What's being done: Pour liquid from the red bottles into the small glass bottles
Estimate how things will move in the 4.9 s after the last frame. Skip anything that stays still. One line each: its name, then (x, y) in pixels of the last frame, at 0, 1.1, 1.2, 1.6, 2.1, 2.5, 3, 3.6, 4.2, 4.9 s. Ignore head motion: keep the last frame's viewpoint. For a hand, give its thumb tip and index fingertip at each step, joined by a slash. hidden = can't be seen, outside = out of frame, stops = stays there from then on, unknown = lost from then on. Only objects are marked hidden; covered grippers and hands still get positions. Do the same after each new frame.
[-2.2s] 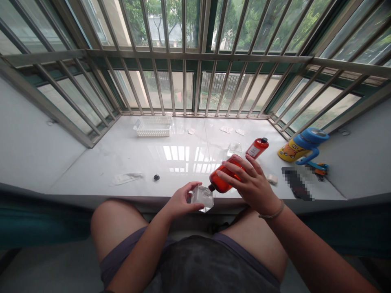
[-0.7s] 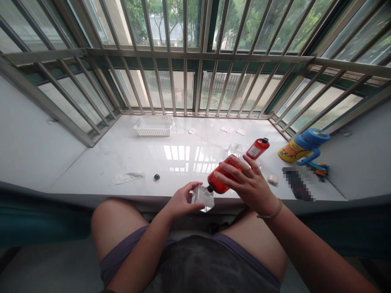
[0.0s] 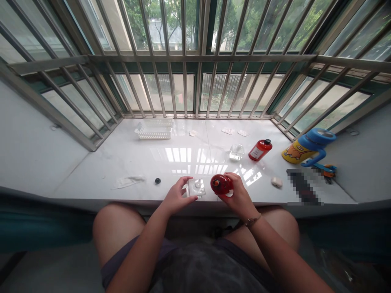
red bottle with white label: (221, 185) (212, 178) (212, 178) (213, 176) (216, 173) (214, 174) (216, 176) (215, 176) (217, 179) (258, 158)
small square glass bottle: (196, 188) (186, 179) stops
small black bottle cap: (158, 181) (159, 179) (158, 179) (177, 170) (219, 184) (219, 168) (217, 170) (215, 170) (219, 173) (265, 151)
left hand: (197, 197)/(193, 180) (160, 182)/(159, 170) (159, 182)/(159, 173) (176, 175)/(170, 166) (212, 184)/(208, 174) (222, 185)/(211, 157) (224, 181)/(211, 157) (224, 182)/(212, 157) (216, 195)/(210, 167) (141, 180)/(146, 174)
right hand: (220, 191)/(224, 175) (208, 186)/(215, 171) (207, 186)/(215, 170) (208, 186)/(219, 168) (216, 188)/(215, 179) (217, 170)/(216, 166) (223, 174)/(227, 178) (229, 175)/(229, 178) (216, 175)/(223, 165) (242, 167)/(254, 156)

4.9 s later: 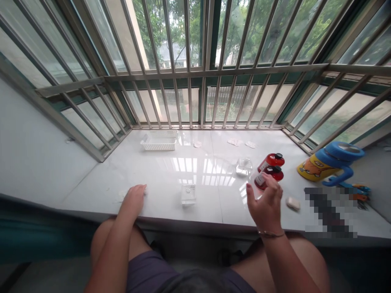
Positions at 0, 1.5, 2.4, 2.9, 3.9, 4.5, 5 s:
small square glass bottle: (188, 195) (194, 198) (201, 200) (202, 199) (240, 194) (242, 187) (242, 187)
clear glass stopper: (144, 192) (195, 193) (203, 197) (203, 196) hidden hidden hidden
left hand: (143, 193)/(149, 187) (199, 203)/(190, 183) (208, 208)/(197, 185) (207, 208)/(199, 186) (198, 203)/(197, 192) (180, 201)/(179, 196) (179, 201)/(178, 196)
right hand: (249, 187)/(263, 175) (200, 200)/(202, 186) (210, 207)/(215, 196) (205, 200)/(212, 188) (241, 190)/(251, 180) (243, 172)/(248, 161) (233, 158)/(238, 156)

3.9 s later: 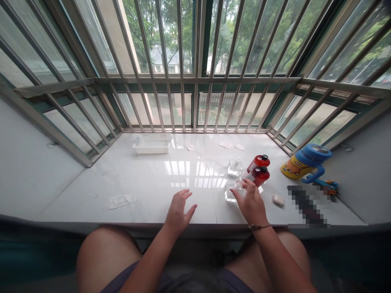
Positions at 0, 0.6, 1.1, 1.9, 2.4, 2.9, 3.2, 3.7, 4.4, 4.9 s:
red bottle with white label: (258, 177) (258, 177) (258, 177) (258, 177) (258, 177) (258, 177) (258, 177) (253, 177) (252, 164) (252, 164)
red bottle with white label: (258, 163) (258, 163) (258, 163) (252, 168) (231, 164) (196, 169) (196, 169) (196, 169) (195, 169) (216, 191)
small square glass bottle: (233, 194) (234, 187) (234, 187) (234, 187) (234, 187) (234, 185) (226, 174) (227, 170) stops
small square glass bottle: (235, 169) (235, 169) (231, 166) (178, 180) stops
small black bottle cap: (265, 157) (265, 157) (265, 157) (265, 157) (265, 157) (265, 157) (265, 157) (265, 157) (196, 160) (232, 190)
left hand: (193, 205)/(192, 194) (175, 205)/(173, 199) (174, 205)/(173, 199) (174, 205)/(172, 195) (173, 204)/(173, 198) stops
right hand: (233, 190)/(242, 181) (234, 174)/(238, 163) (225, 160)/(229, 158) (244, 148)/(254, 146) (224, 157)/(231, 152) (235, 190)/(226, 173) (231, 178)/(220, 166) (254, 177)/(249, 163) (192, 161)/(193, 158) (222, 185)/(221, 185)

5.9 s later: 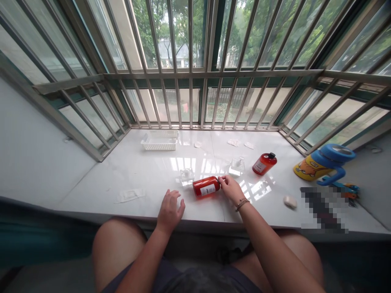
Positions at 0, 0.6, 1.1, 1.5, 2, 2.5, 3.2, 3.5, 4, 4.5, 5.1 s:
red bottle with white label: (206, 186) (211, 187) (216, 193) (226, 194) stops
small square glass bottle: (186, 176) (186, 176) (188, 177) (190, 177) (192, 178) (192, 178) (196, 180) (197, 181) (194, 183) (187, 187) (186, 187)
small black bottle cap: (221, 181) (213, 179) (220, 187) (230, 188) stops
clear glass stopper: (186, 172) (186, 172) (187, 172) (189, 173) (191, 173) (191, 173) (196, 176) (197, 177) (195, 179) (187, 182) (185, 182)
left hand: (181, 200)/(182, 196) (183, 198)/(182, 191) (189, 173)/(189, 169) (191, 174)/(192, 171) (192, 175)/(193, 173) (193, 175)/(194, 172) (200, 177)/(197, 175) (203, 179)/(199, 173) (201, 186)/(196, 177) (192, 189)/(186, 180) (189, 189)/(187, 178)
right hand: (220, 176)/(220, 181) (209, 182)/(209, 178) (214, 190)/(217, 183) (224, 191)/(228, 184) stops

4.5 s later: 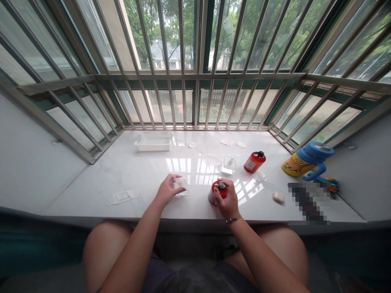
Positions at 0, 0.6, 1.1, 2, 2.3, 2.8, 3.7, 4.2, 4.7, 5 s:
small black bottle cap: (222, 186) (222, 186) (222, 186) (222, 186) (222, 186) (217, 187) (216, 188) (213, 182) (162, 187) (161, 189)
clear glass stopper: (180, 181) (178, 182) (175, 178) (129, 194) (131, 195) stops
left hand: (185, 188)/(180, 180) (182, 189)/(180, 178) (177, 180)/(176, 177) (127, 192)/(130, 188) (129, 196)/(132, 189) (198, 193)/(202, 183) (219, 197)/(214, 184) (214, 187)/(214, 181) (164, 190)/(164, 188) (165, 193)/(165, 182)
right hand: (216, 189)/(220, 182) (216, 188)/(221, 182) (216, 188)/(221, 182) (216, 189)/(221, 182) (216, 189)/(220, 182) (206, 193)/(220, 181) (204, 196)/(218, 184) stops

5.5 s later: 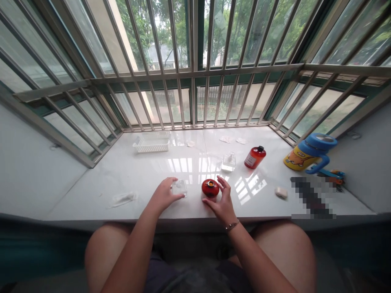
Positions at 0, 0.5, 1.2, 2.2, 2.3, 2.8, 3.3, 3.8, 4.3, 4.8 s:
red bottle with white label: (210, 190) (210, 190) (210, 190) (191, 200) (192, 201) (196, 203) stops
small square glass bottle: (179, 189) (194, 198) (239, 209) (223, 206) (220, 207) (218, 206) (218, 205) (218, 205) (219, 204) (218, 202)
left hand: (183, 195)/(178, 181) (198, 212)/(192, 187) (215, 201)/(202, 176) (195, 213)/(194, 189) (194, 214)/(195, 190) (200, 218)/(200, 190) (203, 219)/(200, 192) stops
right hand: (204, 197)/(221, 178) (200, 219)/(208, 192) (229, 218)/(242, 195) (218, 215)/(227, 195) (216, 216)/(223, 196) (213, 216)/(220, 195) (215, 214)/(219, 193) (216, 213)/(216, 191) (218, 212)/(214, 189) (217, 210)/(210, 186)

